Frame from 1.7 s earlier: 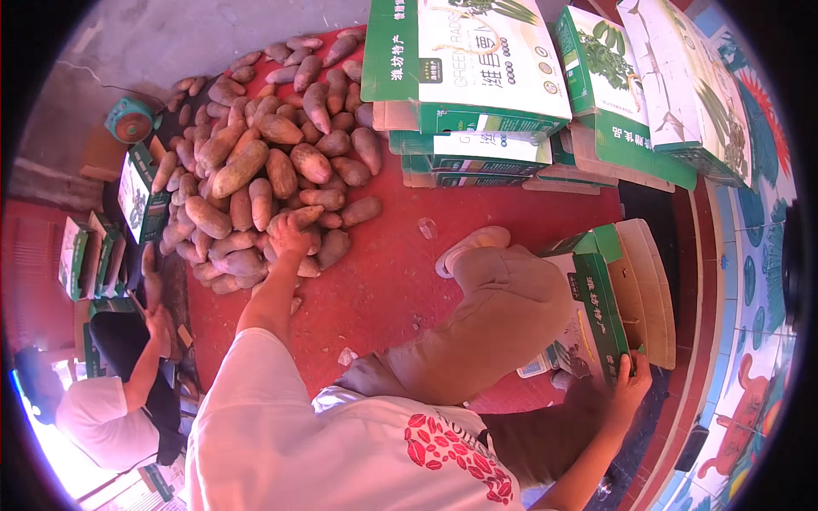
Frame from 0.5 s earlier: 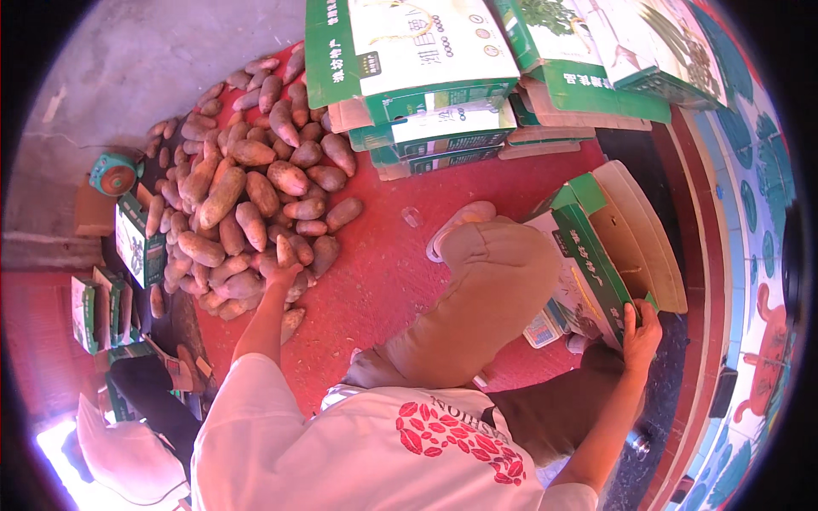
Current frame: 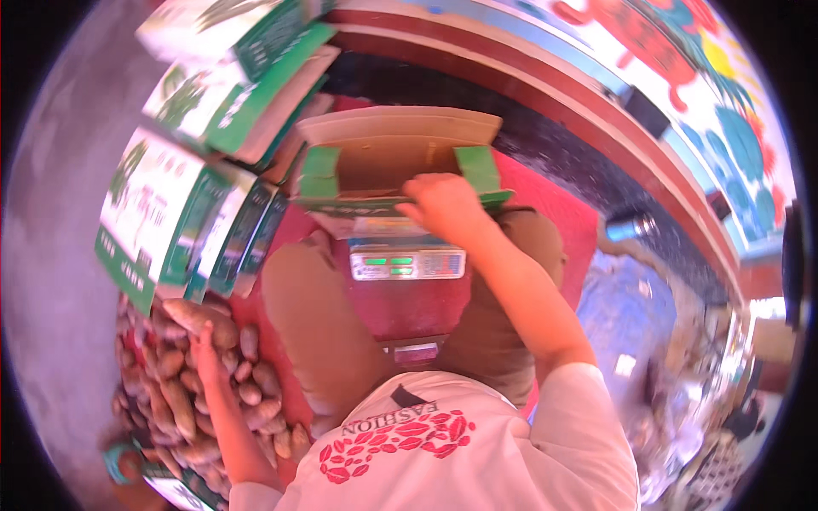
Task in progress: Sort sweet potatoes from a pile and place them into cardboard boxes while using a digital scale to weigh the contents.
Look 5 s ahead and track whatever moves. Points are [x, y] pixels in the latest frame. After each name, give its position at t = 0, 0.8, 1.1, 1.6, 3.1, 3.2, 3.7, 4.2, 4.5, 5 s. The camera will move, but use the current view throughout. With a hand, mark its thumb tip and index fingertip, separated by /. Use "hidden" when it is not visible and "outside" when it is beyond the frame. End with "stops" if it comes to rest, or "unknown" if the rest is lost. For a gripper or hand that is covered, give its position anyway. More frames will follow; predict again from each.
open green and white cardboard box: [399, 172] [415, 166] [420, 166] [411, 164] [395, 177] stops
tapered sweet potato: [189, 316] [364, 142] [360, 176] hidden hidden hidden hidden hidden hidden hidden
plump sweet potato: hidden hidden hidden hidden hidden hidden hidden [256, 390] [279, 365] [315, 360]
left hand: [211, 324]/[209, 317] [357, 175]/[341, 136] [372, 193]/[363, 164] [327, 181]/[329, 172] [281, 395]/[261, 393] [276, 394]/[251, 389] [284, 400]/[258, 381] [249, 391]/[245, 393] [273, 370]/[269, 368] [316, 363]/[306, 364]
right hand: [409, 208]/[420, 196] [394, 215]/[402, 203] [391, 212]/[398, 203] [396, 209]/[404, 200] [448, 206]/[449, 193] [451, 206]/[452, 194] [455, 206]/[458, 195] [450, 201]/[451, 191] [447, 205]/[449, 193] [444, 211]/[447, 201]

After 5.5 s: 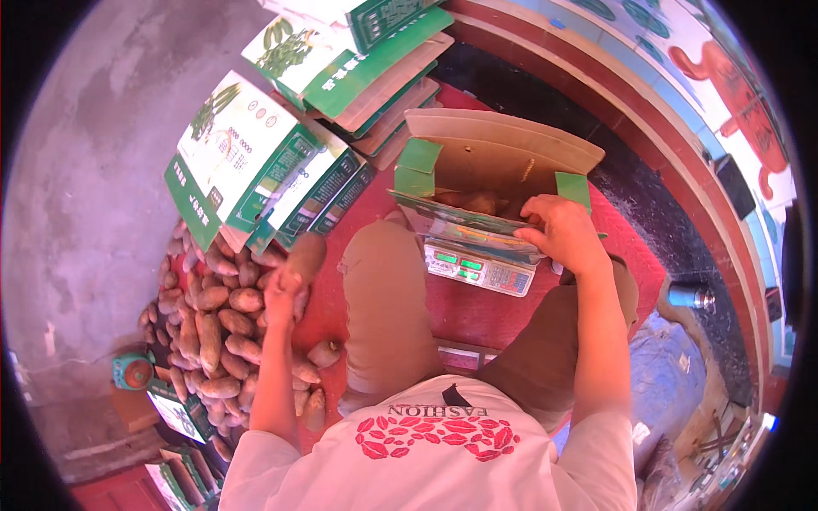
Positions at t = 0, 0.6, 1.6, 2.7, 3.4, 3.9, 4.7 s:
plump sweet potato: [303, 261] [460, 172] hidden hidden hidden hidden hidden
left hand: [302, 277]/[293, 265] [445, 184]/[443, 149] [326, 336]/[323, 334] [355, 337]/[344, 314] [347, 341]/[335, 318] [339, 341]/[323, 319] [337, 329]/[327, 315]

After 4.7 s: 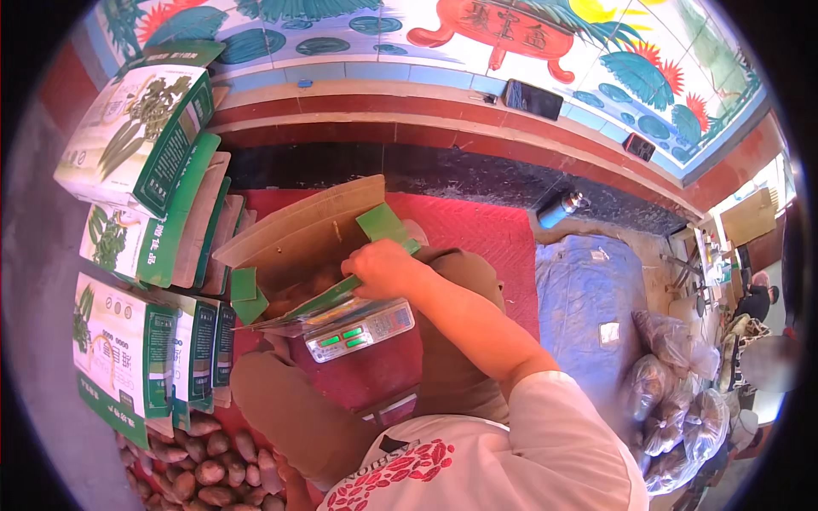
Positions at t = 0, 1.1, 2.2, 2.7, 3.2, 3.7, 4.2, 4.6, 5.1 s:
large sweet potato with a broken tip: hidden [193, 312] [315, 285] stops
reddish oval sweet potato: hidden hidden hidden hidden [276, 472] [276, 472] [278, 467] [279, 461] [295, 457]
left hand: [295, 453]/[278, 447] [193, 340]/[161, 321] [212, 349]/[211, 340] [283, 466]/[278, 466] [344, 476]/[330, 472] [355, 471]/[338, 467] [296, 471]/[273, 471] [294, 473]/[270, 471] [303, 472]/[285, 473]
right hand: [361, 291]/[356, 275] [354, 300]/[347, 284] [359, 295]/[361, 285] [365, 287]/[364, 279] [373, 284]/[367, 274] [374, 281]/[366, 271] [378, 275]/[366, 266] [380, 269]/[370, 261] [380, 271]/[374, 262]

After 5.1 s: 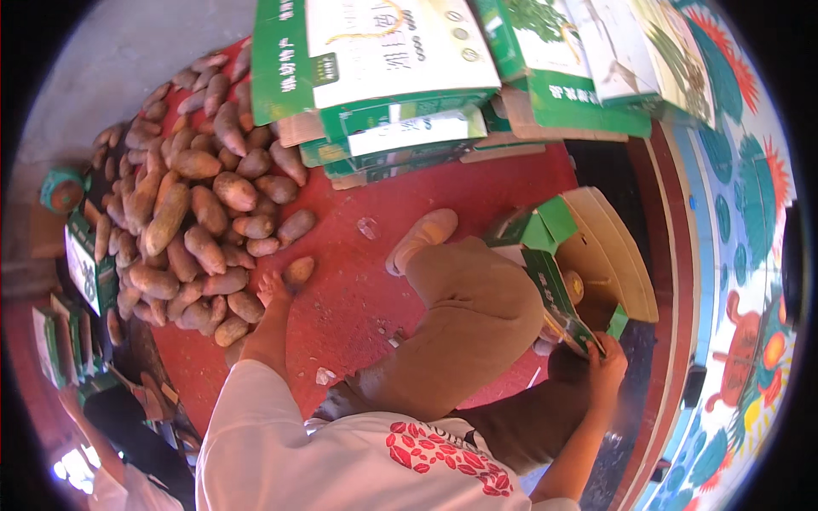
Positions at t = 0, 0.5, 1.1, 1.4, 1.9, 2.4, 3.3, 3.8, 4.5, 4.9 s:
open green and white cardboard box: [573, 271] [570, 276] [570, 276] [570, 276] [570, 276] [570, 276] [582, 283] [589, 287] [584, 288] [579, 284]
large sweet potato with a broken tip: [571, 286] [571, 286] [571, 286] [548, 286] [556, 285] [577, 265] [542, 264] stops
reddish oval sweet potato: [298, 271] [309, 283] hidden hidden hidden hidden [362, 168] [582, 271] [572, 290] [572, 290]
left hand: [292, 292]/[279, 272] [315, 312]/[290, 283] [320, 305]/[307, 278] [329, 303]/[314, 280] [336, 299]/[322, 280] [335, 301]/[323, 284] [389, 229]/[372, 163] [577, 291]/[615, 274] [578, 250]/[599, 230] [532, 200]/[536, 171]
right hand: [594, 343]/[600, 336] [587, 348]/[593, 339] [588, 323]/[598, 298] [556, 303]/[562, 267] [561, 304]/[572, 270] [589, 286]/[608, 267] [624, 314]/[624, 311] [625, 320]/[624, 317] [622, 316]/[621, 314] [619, 311]/[619, 308]

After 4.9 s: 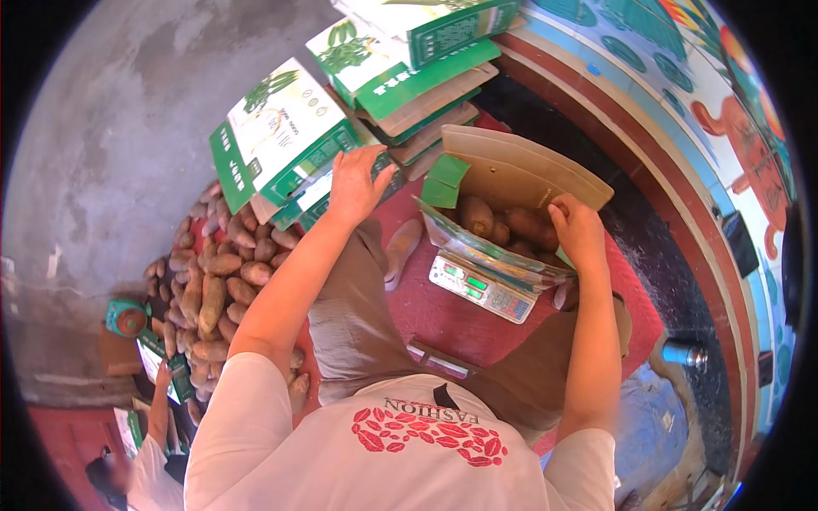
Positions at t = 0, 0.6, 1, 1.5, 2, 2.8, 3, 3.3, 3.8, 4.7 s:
left hand: [393, 170]/[384, 150] [340, 182]/[330, 164] [334, 175]/[313, 148] [339, 171]/[317, 143] [345, 169]/[323, 142] [354, 166]/[332, 139] [362, 166]/[341, 138] [381, 161]/[359, 131] [419, 155]/[399, 126] [421, 221]/[427, 206]
right hand: [556, 209]/[559, 207] [542, 207]/[546, 205] [545, 204]/[549, 202] [547, 202]/[550, 201] [547, 202]/[550, 201] [563, 195]/[566, 192] [569, 187]/[574, 177] [569, 191]/[574, 179] [600, 200]/[606, 192] [558, 170]/[560, 156]

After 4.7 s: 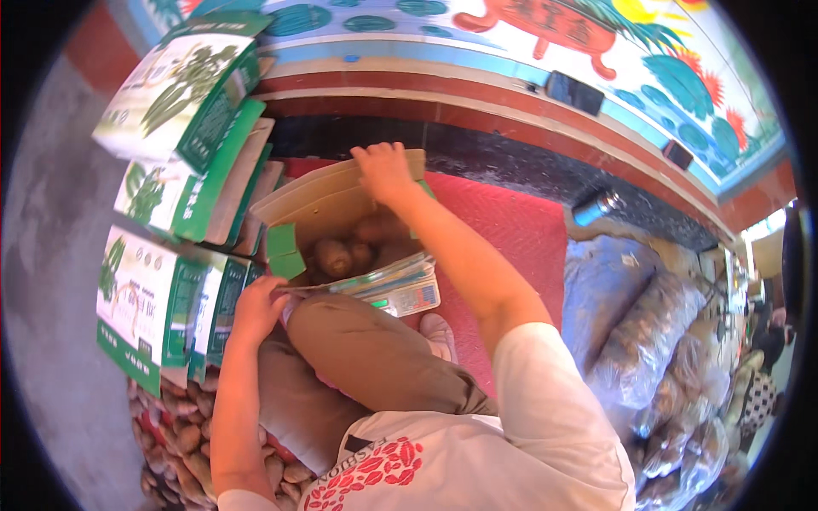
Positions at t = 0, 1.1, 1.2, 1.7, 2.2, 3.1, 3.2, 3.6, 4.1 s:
open green and white cardboard box: [348, 233] [453, 248] [490, 261] [543, 321] [537, 311] [525, 316] [525, 315] [537, 314] [552, 308]
left hand: [289, 300]/[285, 284] [355, 275]/[356, 276] [396, 281]/[394, 279] [481, 332]/[477, 328] [479, 328]/[476, 325] [282, 275]/[283, 267] [243, 283]/[242, 277] [202, 323]/[199, 320] [249, 373]/[247, 365]
right hand: [368, 169]/[363, 156] [495, 204]/[499, 205] [531, 223]/[535, 224] [578, 296]/[579, 298] [572, 290]/[576, 293] [565, 288]/[569, 288] [567, 289]/[571, 288] [591, 302]/[595, 305] [591, 301]/[602, 290]

